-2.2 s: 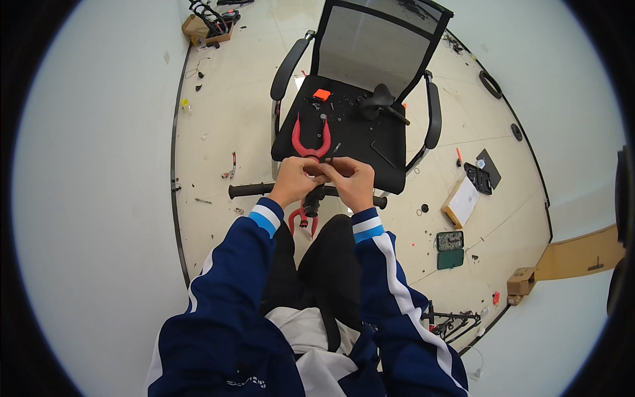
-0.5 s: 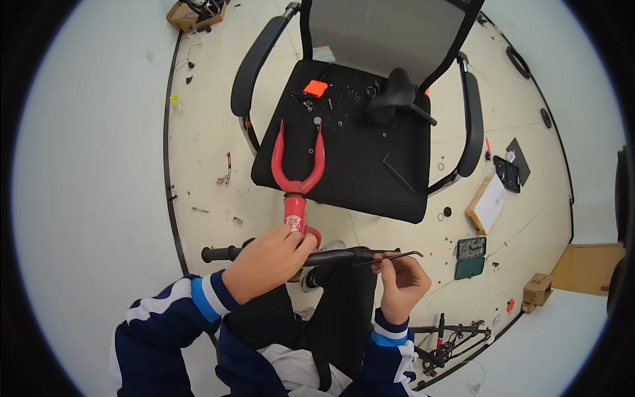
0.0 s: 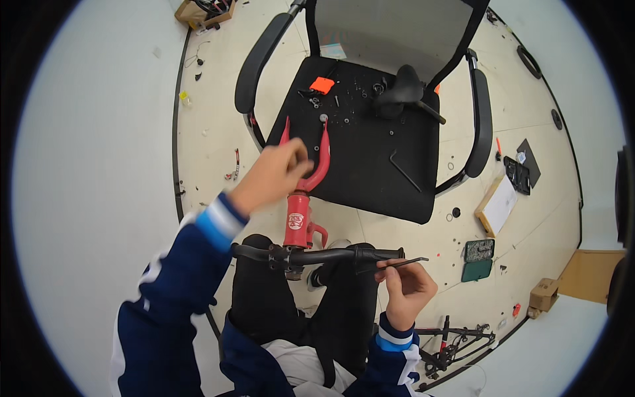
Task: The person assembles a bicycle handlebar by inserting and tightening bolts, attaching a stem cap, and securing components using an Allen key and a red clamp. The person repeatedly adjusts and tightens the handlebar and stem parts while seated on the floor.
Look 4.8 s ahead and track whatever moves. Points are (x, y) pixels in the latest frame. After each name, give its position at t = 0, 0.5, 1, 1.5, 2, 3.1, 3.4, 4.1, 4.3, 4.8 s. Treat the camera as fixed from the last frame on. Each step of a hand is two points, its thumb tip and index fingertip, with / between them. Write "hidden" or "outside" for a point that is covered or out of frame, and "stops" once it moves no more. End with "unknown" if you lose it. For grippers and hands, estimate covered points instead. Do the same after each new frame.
thin black Allen key: (399, 264) (346, 241) (290, 215) (273, 221) (293, 214) (281, 222) (287, 210) (291, 216) (272, 216) (285, 211)
left hand: (310, 168)/(301, 162) (284, 179)/(284, 178) (276, 240)/(279, 230) (282, 233)/(283, 222) (293, 233)/(292, 216) (287, 231)/(289, 221) (289, 231)/(289, 221) (289, 228)/(290, 219) (282, 231)/(287, 220) (293, 229)/(288, 219)
right hand: (385, 270)/(388, 265) (359, 279)/(363, 274) (285, 227)/(291, 222) (271, 234)/(271, 225) (285, 230)/(279, 216) (273, 235)/(277, 219) (279, 226)/(283, 216) (277, 225)/(281, 209) (269, 225)/(267, 206) (280, 225)/(284, 211)

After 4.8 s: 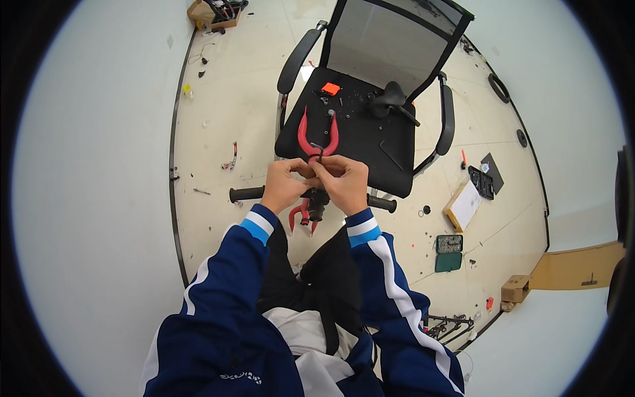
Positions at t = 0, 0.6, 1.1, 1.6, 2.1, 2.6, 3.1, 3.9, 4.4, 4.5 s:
thin black Allen key: (319, 157) (327, 155) (334, 155) (393, 193) (390, 219) (366, 218) (342, 216) (326, 204) (330, 202) (332, 203)
left hand: (316, 179)/(313, 172) (318, 180)/(315, 174) (315, 185)/(317, 179) (311, 169)/(312, 166) (322, 109)/(314, 112) (288, 203)/(275, 188) (293, 204)/(271, 204) (292, 205)/(268, 204) (297, 208)/(269, 208) (298, 209)/(269, 207)
right hand: (315, 166)/(317, 158) (317, 164)/(315, 157) (331, 158)/(325, 152) (386, 194)/(380, 189) (385, 220)/(379, 216) (366, 195)/(362, 193) (344, 217)/(337, 222) (331, 203)/(325, 210) (334, 201)/(333, 211) (334, 203)/(336, 213)

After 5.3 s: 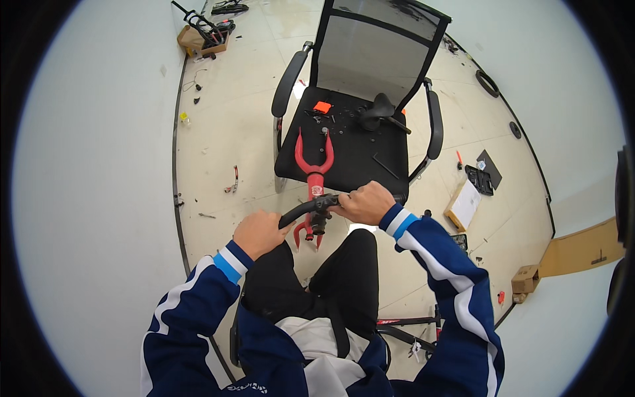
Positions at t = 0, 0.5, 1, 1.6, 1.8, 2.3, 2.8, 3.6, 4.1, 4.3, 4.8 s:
black handlebar: (317, 203) (317, 206) (313, 196) (321, 225) (323, 218) (373, 151) (347, 122) stops
larger black Allen key: (384, 166) (384, 166) (384, 166) (384, 166) (384, 166) (384, 166) (384, 166) (388, 189) (329, 248) (329, 246) (328, 241)
left hand: (293, 226)/(274, 228) (295, 232)/(274, 237) (290, 230)/(275, 240) (286, 230)/(268, 223) (289, 221)/(273, 211) (261, 230)/(254, 221) (239, 268)/(233, 263) (274, 248)/(270, 246) (313, 241)/(315, 242) (316, 240)/(318, 241) (317, 237)/(323, 240)
right hand: (332, 210)/(358, 206) (360, 158)/(373, 170) (387, 188)/(388, 205) (393, 192)/(386, 201) (390, 197)/(391, 209) (405, 202)/(401, 210) (362, 152)/(361, 158) (382, 190)/(382, 187) (335, 255)/(334, 250) (340, 250)/(337, 245) (343, 243)/(336, 236)

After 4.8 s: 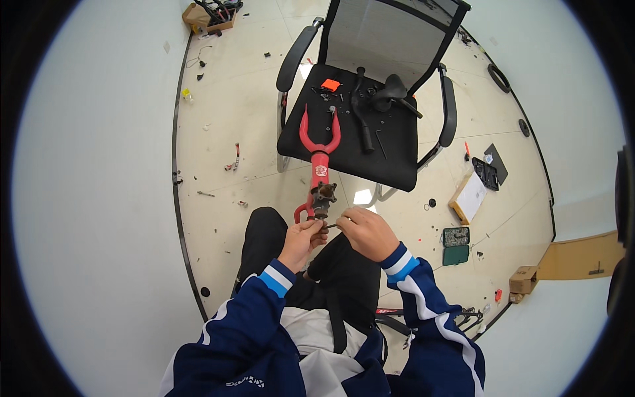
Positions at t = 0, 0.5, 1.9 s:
left hand: (320, 220)/(327, 224) (318, 217)/(324, 221) (306, 126)/(295, 126)
right hand: (348, 229)/(341, 221) (312, 214)/(313, 209) (308, 215)/(318, 230)

